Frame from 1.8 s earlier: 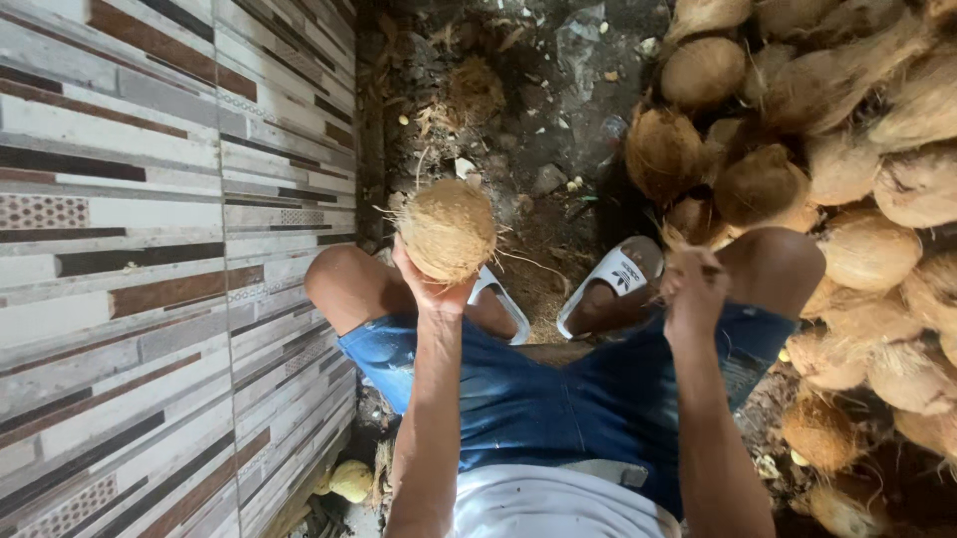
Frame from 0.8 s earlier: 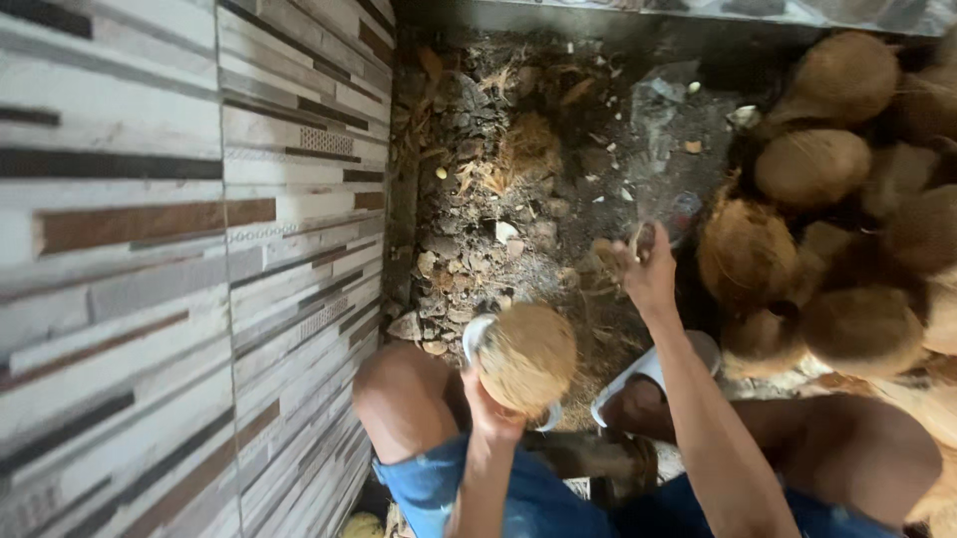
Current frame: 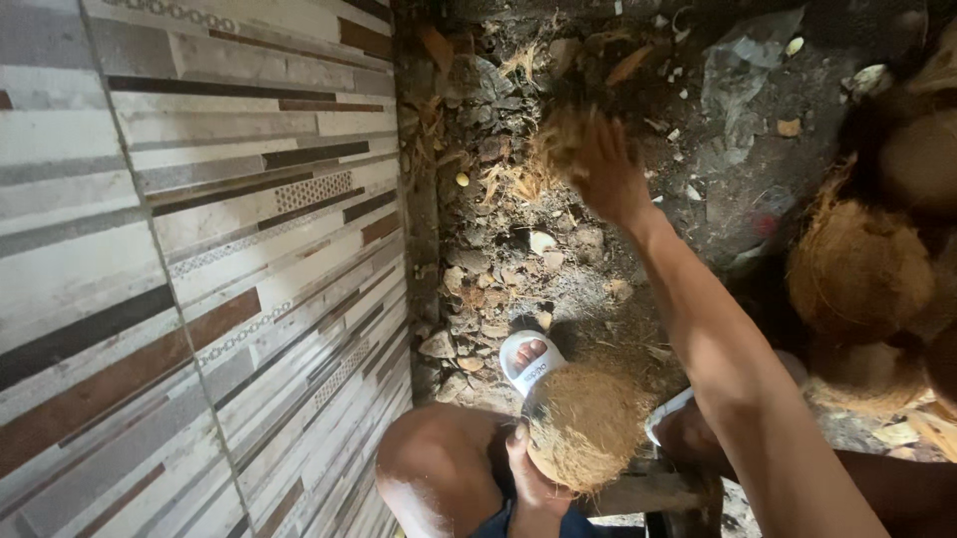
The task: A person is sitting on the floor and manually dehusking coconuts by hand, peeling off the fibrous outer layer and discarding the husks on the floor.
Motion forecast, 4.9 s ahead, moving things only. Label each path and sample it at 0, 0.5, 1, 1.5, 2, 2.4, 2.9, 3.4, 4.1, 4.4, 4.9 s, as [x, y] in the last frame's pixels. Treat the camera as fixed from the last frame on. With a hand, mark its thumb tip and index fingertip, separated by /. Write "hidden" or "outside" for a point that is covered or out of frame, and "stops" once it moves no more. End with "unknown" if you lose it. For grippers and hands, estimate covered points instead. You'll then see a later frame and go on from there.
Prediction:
round dehusked coconut: [583, 427] [579, 399] [583, 354] [515, 288] [481, 225] [489, 202] [507, 214] [507, 207] [510, 224] stops
left hand: [522, 438]/[555, 407] [538, 419]/[550, 382] [578, 385]/[542, 321] [560, 284]/[493, 255] [515, 249]/[453, 204] [505, 226]/[463, 174] [530, 224]/[479, 186] [540, 233]/[478, 187] [673, 375]/[653, 354] [693, 396]/[670, 369] outside
right hand: [564, 170]/[588, 113] [609, 257]/[619, 207] [634, 340]/[614, 313] [537, 289]/[530, 258] [450, 256]/[490, 200] [471, 220]/[510, 177] [508, 218]/[529, 190] [610, 370]/[612, 352] [725, 405]/[718, 380] outside outside

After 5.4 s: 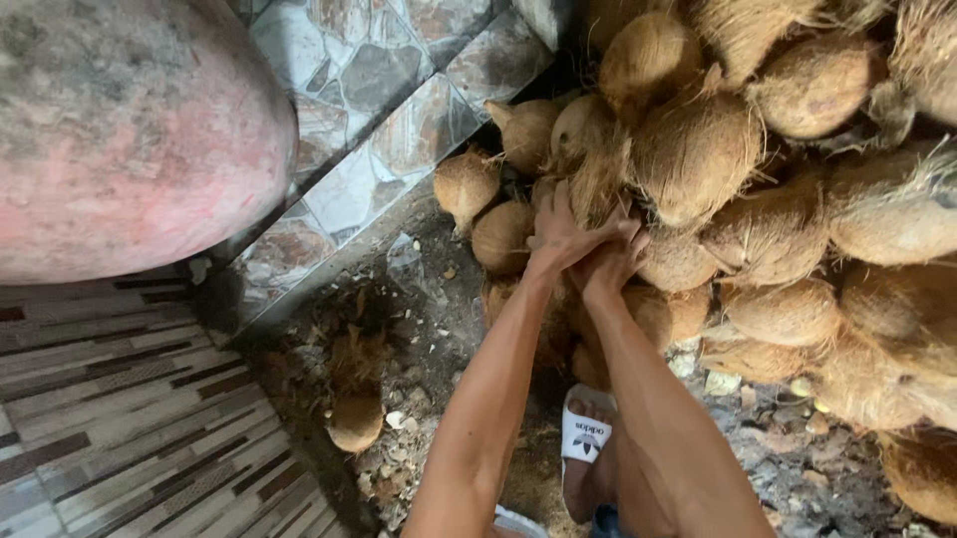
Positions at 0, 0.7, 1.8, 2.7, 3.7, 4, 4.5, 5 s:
coconut with long fibrous tuft: [597, 202] [585, 197] [543, 269] [469, 505] outside outside outside outside
left hand: [633, 226]/[562, 189] [614, 207]/[555, 186] [580, 299]/[506, 254] outside outside outside outside outside
right hand: [579, 251]/[621, 224] [579, 254]/[624, 217] [546, 321]/[580, 264] outside/[472, 506] outside outside outside outside

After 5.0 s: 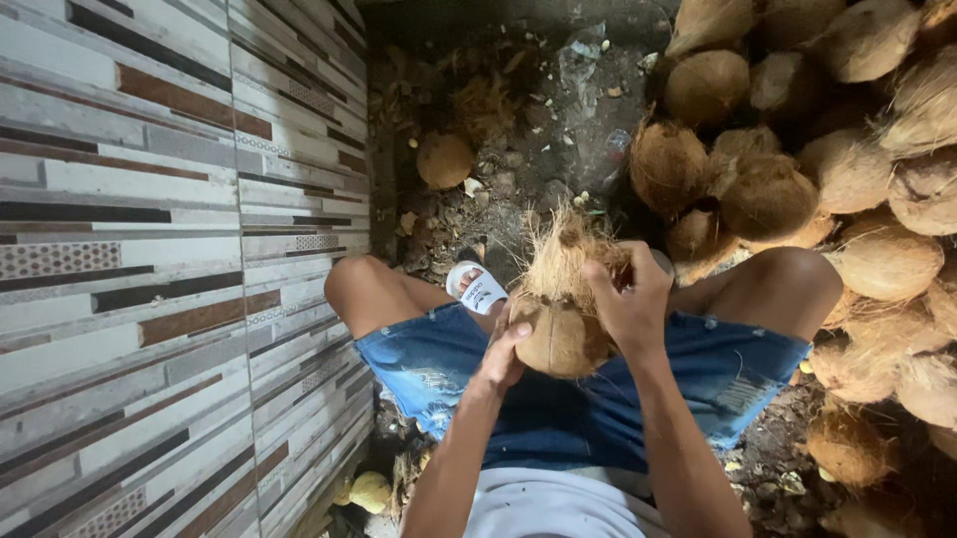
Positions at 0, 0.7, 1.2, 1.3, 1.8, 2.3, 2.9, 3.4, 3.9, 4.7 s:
right hand: [595, 261]/[600, 271] [621, 257]/[609, 279] [582, 261]/[600, 289] [584, 259]/[608, 300] [591, 264]/[596, 295] [564, 270]/[604, 320] [627, 286]/[615, 294] [568, 283]/[621, 317] [613, 276]/[608, 285] [582, 271]/[599, 274]

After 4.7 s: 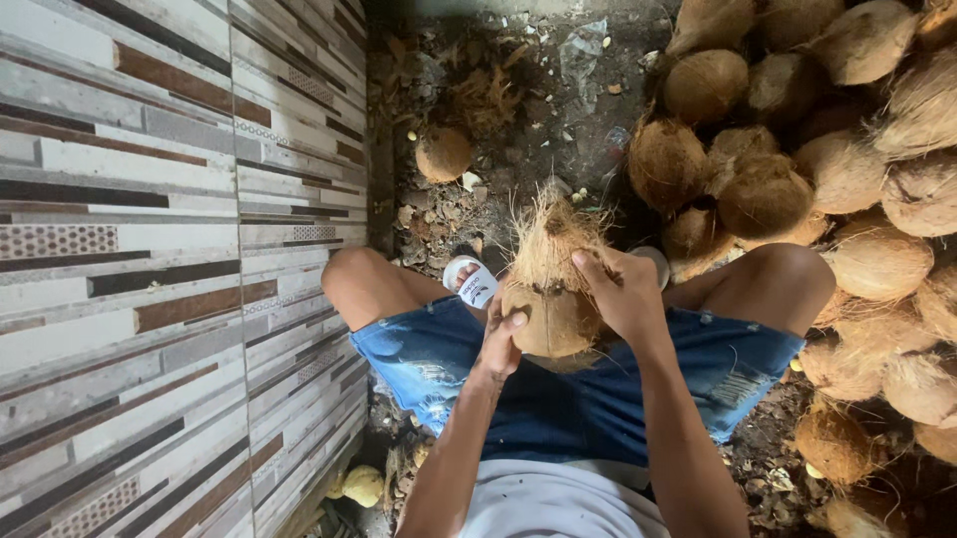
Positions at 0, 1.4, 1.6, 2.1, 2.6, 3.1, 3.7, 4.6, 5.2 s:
coconut with long fibrous tuft: [553, 296] [553, 304] [552, 306] [553, 304] [540, 305] [536, 302] [524, 305] [545, 307] [549, 304]
handful of torn husk strands: hidden [612, 289] [613, 292] [612, 287] [613, 277] [603, 280] [689, 246] [596, 251] [596, 263]
left hand: [525, 318]/[516, 275] [514, 327]/[521, 281] [515, 329]/[518, 279] [510, 320]/[529, 293] [498, 317]/[518, 292] [483, 306]/[521, 288] [474, 313]/[510, 294] [505, 321]/[522, 295] [517, 326]/[521, 287]
right hand: [581, 266]/[597, 270] [621, 277]/[620, 293] [617, 275]/[620, 305] [596, 278]/[590, 301] [602, 258]/[610, 302] [609, 268]/[607, 284] [739, 231]/[703, 240] [584, 251]/[577, 269] [574, 269]/[609, 305]

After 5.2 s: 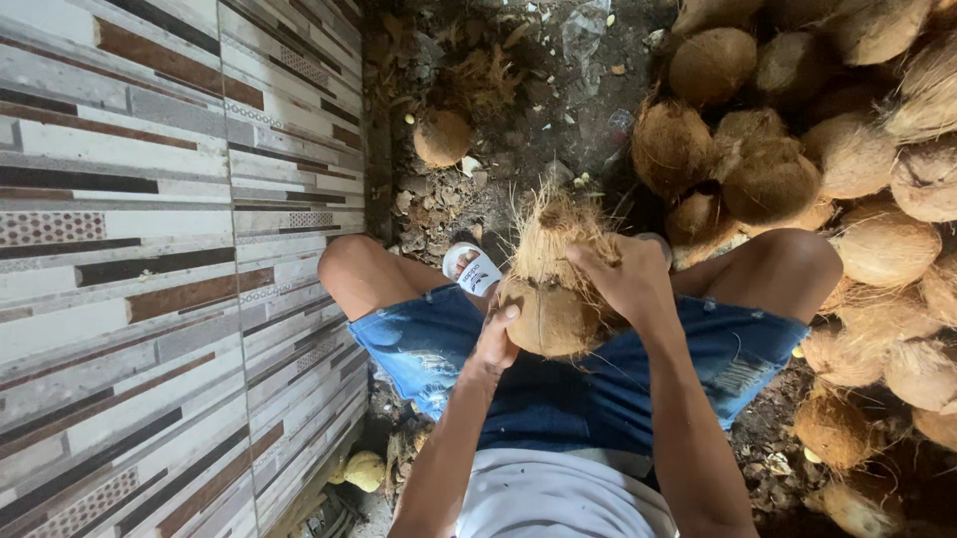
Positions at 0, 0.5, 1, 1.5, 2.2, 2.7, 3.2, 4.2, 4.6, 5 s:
handful of torn husk strands: [601, 250] [638, 252] [637, 249] [600, 247] [615, 249] [630, 274] [613, 261] [626, 255] [613, 264] [625, 277]
left hand: [519, 313]/[523, 274] [498, 303]/[528, 279] [513, 312]/[532, 281] [529, 314]/[532, 275] [537, 318]/[517, 269] [530, 318]/[513, 265] [529, 312]/[516, 265] [524, 300]/[511, 256] [532, 307]/[520, 255] [531, 310]/[530, 261]
right hand: [579, 256]/[614, 293] [647, 235]/[639, 253] [623, 238]/[620, 226] [578, 254]/[611, 287] [592, 246]/[620, 292] [607, 270]/[611, 295] [595, 259]/[602, 288] [603, 245]/[615, 282] [592, 251]/[605, 294] [617, 264]/[623, 302]

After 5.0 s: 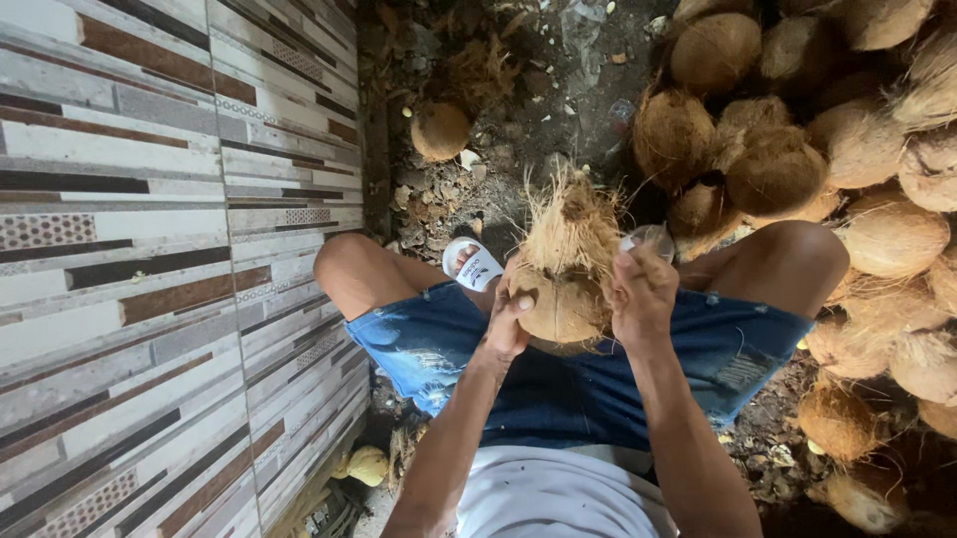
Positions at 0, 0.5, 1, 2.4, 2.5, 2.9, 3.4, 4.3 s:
coconut with long fibrous tuft: [562, 281] [558, 279] [561, 289] [555, 297] [555, 297] [553, 297] [557, 297] [564, 306]
handful of torn husk strands: [625, 272] [634, 275] [627, 275] [617, 248] [617, 248] [602, 266] [645, 254] [688, 222]
left hand: [530, 305]/[529, 255] [521, 301]/[519, 252] [525, 303]/[531, 256] [526, 283]/[541, 284] [526, 283]/[542, 284] [522, 279]/[537, 280] [505, 284]/[546, 280] [529, 308]/[546, 296]
right hand: [617, 259]/[623, 297] [605, 269]/[634, 315] [641, 267]/[645, 278] [620, 236]/[614, 245] [616, 233]/[609, 240] [582, 266]/[574, 244] [647, 235]/[623, 256] [701, 205]/[703, 203]

